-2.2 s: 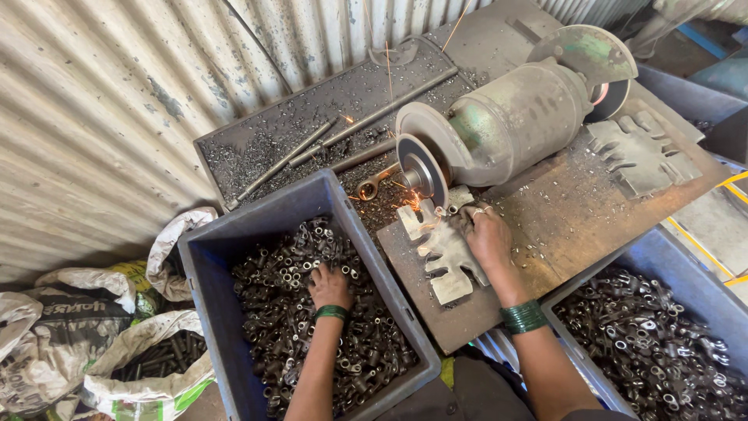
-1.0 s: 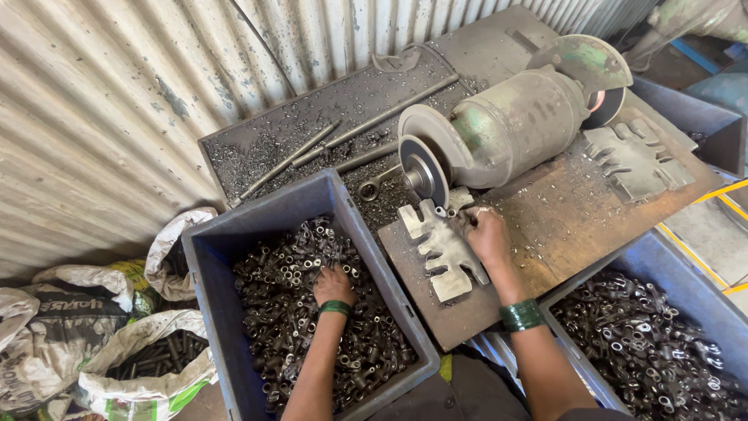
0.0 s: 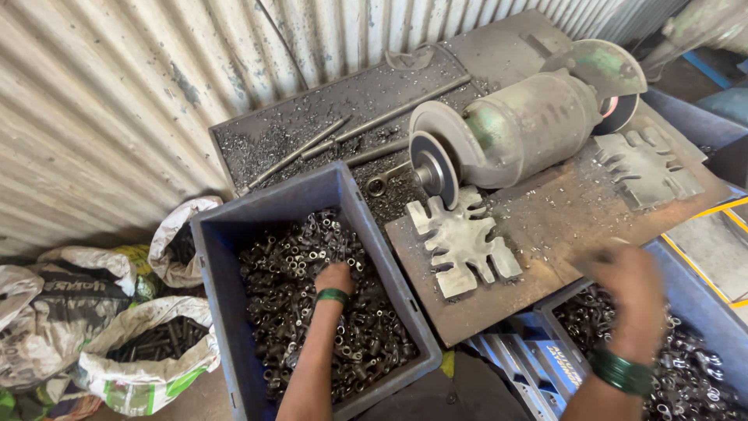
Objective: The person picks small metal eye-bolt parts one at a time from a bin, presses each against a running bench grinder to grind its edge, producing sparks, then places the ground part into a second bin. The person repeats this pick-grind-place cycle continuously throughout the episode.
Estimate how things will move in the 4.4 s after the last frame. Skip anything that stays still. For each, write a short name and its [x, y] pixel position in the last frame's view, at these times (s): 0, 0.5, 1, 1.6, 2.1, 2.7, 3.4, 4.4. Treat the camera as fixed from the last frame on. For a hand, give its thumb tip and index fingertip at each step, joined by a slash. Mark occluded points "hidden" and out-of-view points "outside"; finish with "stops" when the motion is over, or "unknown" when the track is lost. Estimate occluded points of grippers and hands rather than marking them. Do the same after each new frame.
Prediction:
small metal eye-bolt: hidden [378, 264] [461, 229] [463, 222] [456, 214] [457, 216] [455, 217] [488, 234]
left hand: [350, 272]/[346, 270] [372, 263]/[378, 251] [370, 249]/[355, 231] [372, 277]/[358, 246] [360, 249]/[349, 238] [331, 222]/[344, 215] [350, 249]/[361, 237] [341, 240]/[361, 242]
right hand: [569, 261]/[580, 253] [410, 288]/[404, 255] [462, 244]/[460, 234] [462, 231]/[473, 223] [464, 222]/[472, 208] [458, 225]/[468, 215] [463, 230]/[467, 221] [489, 233]/[495, 224]

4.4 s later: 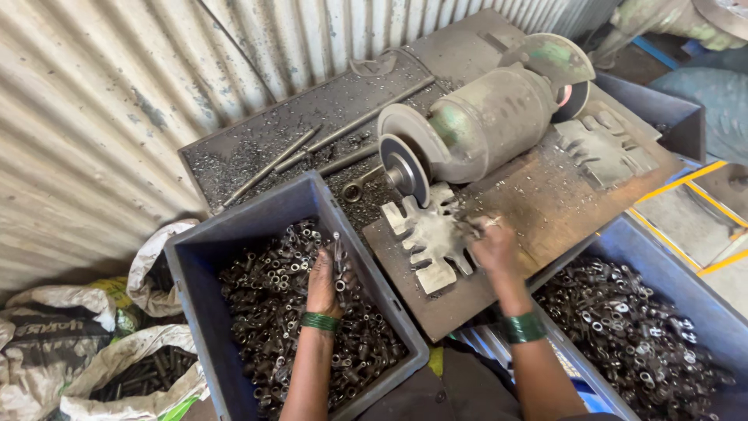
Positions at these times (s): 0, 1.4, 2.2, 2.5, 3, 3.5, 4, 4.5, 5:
small metal eye-bolt: [338, 246] [436, 214] [435, 217] [448, 226] [432, 216] [444, 215] [587, 240] hidden hidden
small metal eye-bolt: hidden hidden hidden [338, 262] [331, 262] [335, 266] [367, 269] [409, 266] [435, 218]
left hand: [322, 249]/[343, 250] [336, 267]/[328, 257] [322, 264]/[329, 255] [322, 261]/[329, 255] [317, 259]/[330, 263] [321, 255]/[337, 263] [355, 257]/[364, 269] [380, 263]/[382, 267] [345, 262]/[329, 229]
right hand: [467, 227]/[472, 218] [444, 222]/[450, 213] [439, 225]/[444, 217] [449, 230]/[457, 219] [442, 226]/[449, 216] [444, 224]/[454, 218] [568, 246]/[577, 240] [428, 273]/[416, 253] [443, 229]/[452, 224]

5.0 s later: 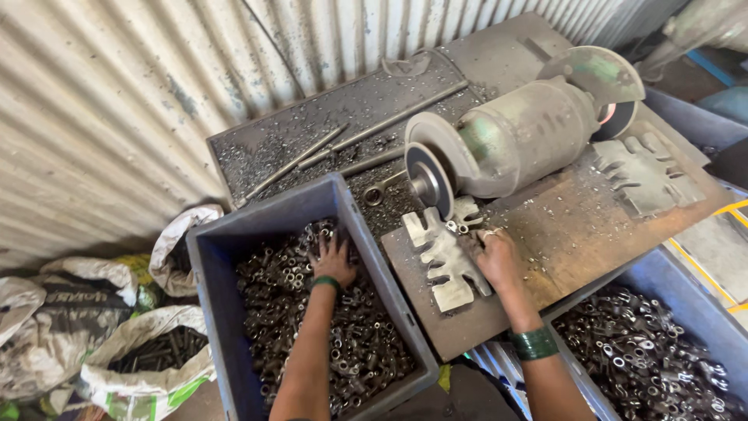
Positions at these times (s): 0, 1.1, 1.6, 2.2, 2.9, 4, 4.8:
small metal eye-bolt: [457, 228] [455, 224] [452, 228] [451, 228] [478, 250] hidden hidden
small metal eye-bolt: hidden hidden hidden hidden [325, 221] [461, 235] [455, 219]
left hand: [361, 263]/[348, 228] [350, 269]/[355, 252] [343, 254]/[335, 242] [340, 239]/[329, 232] [336, 222]/[340, 214] [396, 374]/[400, 355] [374, 270]/[377, 262]
right hand: [464, 240]/[474, 235] [458, 236]/[466, 226] [463, 245]/[463, 230] [456, 240]/[465, 232] [477, 250]/[481, 238] [458, 241]/[474, 238] [461, 223]/[469, 212]

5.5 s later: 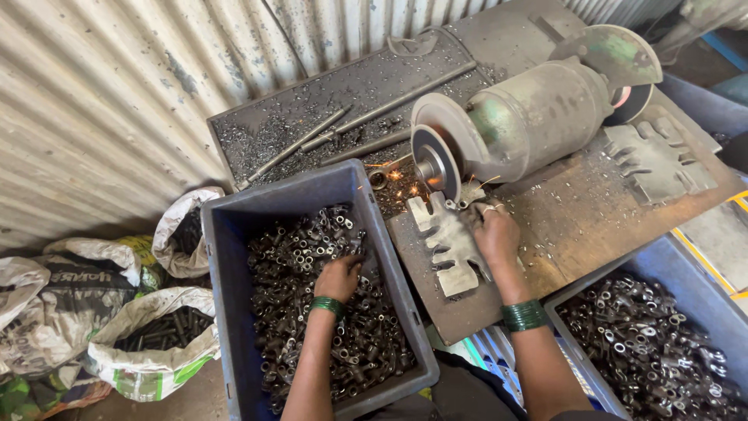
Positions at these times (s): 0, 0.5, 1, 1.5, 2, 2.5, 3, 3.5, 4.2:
small metal eye-bolt: [459, 206] [461, 209] [459, 207] [465, 209] [654, 290] hidden hidden hidden hidden
small metal eye-bolt: hidden hidden hidden hidden hidden hidden [356, 229] [363, 225] [471, 217]
left hand: [359, 266]/[361, 257] [357, 272]/[355, 258] [355, 275]/[348, 262] [348, 266]/[344, 254] [358, 233]/[356, 212] [344, 229]/[342, 218] [369, 230]/[365, 214] [375, 226]/[368, 214] [356, 214]/[332, 201]
right hand: [467, 214]/[475, 202] [467, 221]/[474, 211] [467, 215]/[476, 206] [468, 218]/[478, 212] [633, 281]/[648, 279] [426, 282]/[422, 268] [422, 297]/[421, 281] [427, 259]/[424, 249] [473, 230]/[479, 225]

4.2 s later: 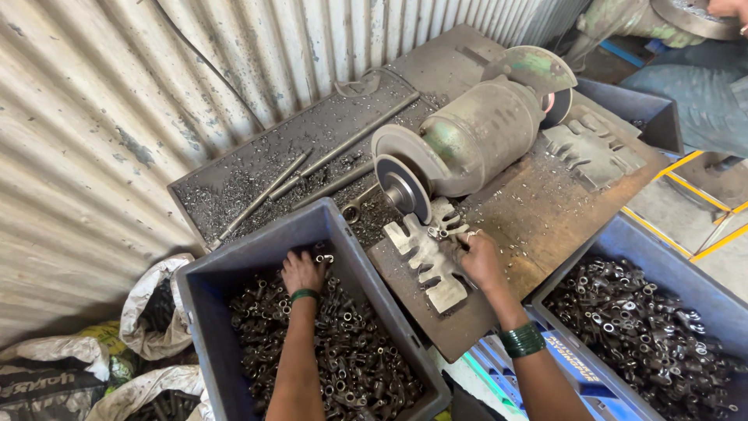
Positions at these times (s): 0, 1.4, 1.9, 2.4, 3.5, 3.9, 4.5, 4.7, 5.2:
small metal eye-bolt: [441, 234] [442, 231] [427, 222] [445, 217] hidden hidden hidden hidden hidden
small metal eye-bolt: hidden hidden [353, 282] [363, 267] [397, 303] [433, 233] [431, 219] [432, 220] [439, 225]
left hand: [330, 253]/[304, 245] [320, 268]/[341, 273] [335, 275]/[347, 270] [342, 268]/[351, 257] [393, 285]/[394, 275] [341, 273]/[351, 277] [340, 270]/[352, 270] [340, 277]/[349, 266] [346, 280]/[349, 267]
right hand: [445, 245]/[450, 239] [444, 238]/[449, 226] [434, 228]/[443, 222] [442, 224]/[452, 220] [419, 296]/[410, 281] [446, 244]/[450, 235] [441, 228]/[448, 217] [440, 227]/[447, 215] [441, 236]/[446, 225]

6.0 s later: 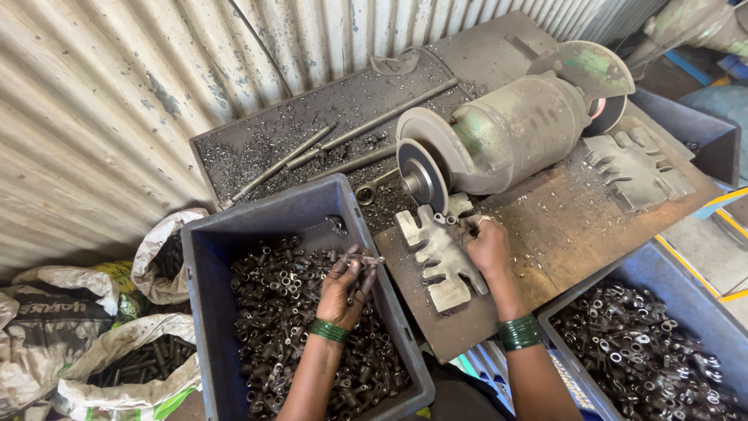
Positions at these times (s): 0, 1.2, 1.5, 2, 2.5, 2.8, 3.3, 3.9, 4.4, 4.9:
small metal eye-bolt: [369, 261] [406, 280] [412, 276] [449, 219] [448, 217] [446, 218] [464, 221] [447, 213] [470, 228] hidden
small metal eye-bolt: hidden hidden hidden hidden [354, 263] [363, 262] [355, 256] [353, 255] [368, 263] [405, 282]
left hand: [354, 264]/[357, 248] [404, 293]/[402, 275] [402, 287]/[399, 267] [352, 261]/[358, 260] [358, 265]/[357, 253] [368, 268]/[366, 253] [362, 260]/[357, 247] [357, 260]/[353, 247] [359, 255]/[358, 247] [395, 271]/[396, 267]
right hand: [455, 231]/[466, 223] [430, 292]/[420, 284] [433, 278]/[428, 275] [461, 230]/[466, 222] [458, 226]/[466, 216] [460, 229]/[465, 216] [454, 232]/[467, 224] [454, 225]/[463, 217] [472, 233]/[478, 224] [464, 277]/[459, 260]

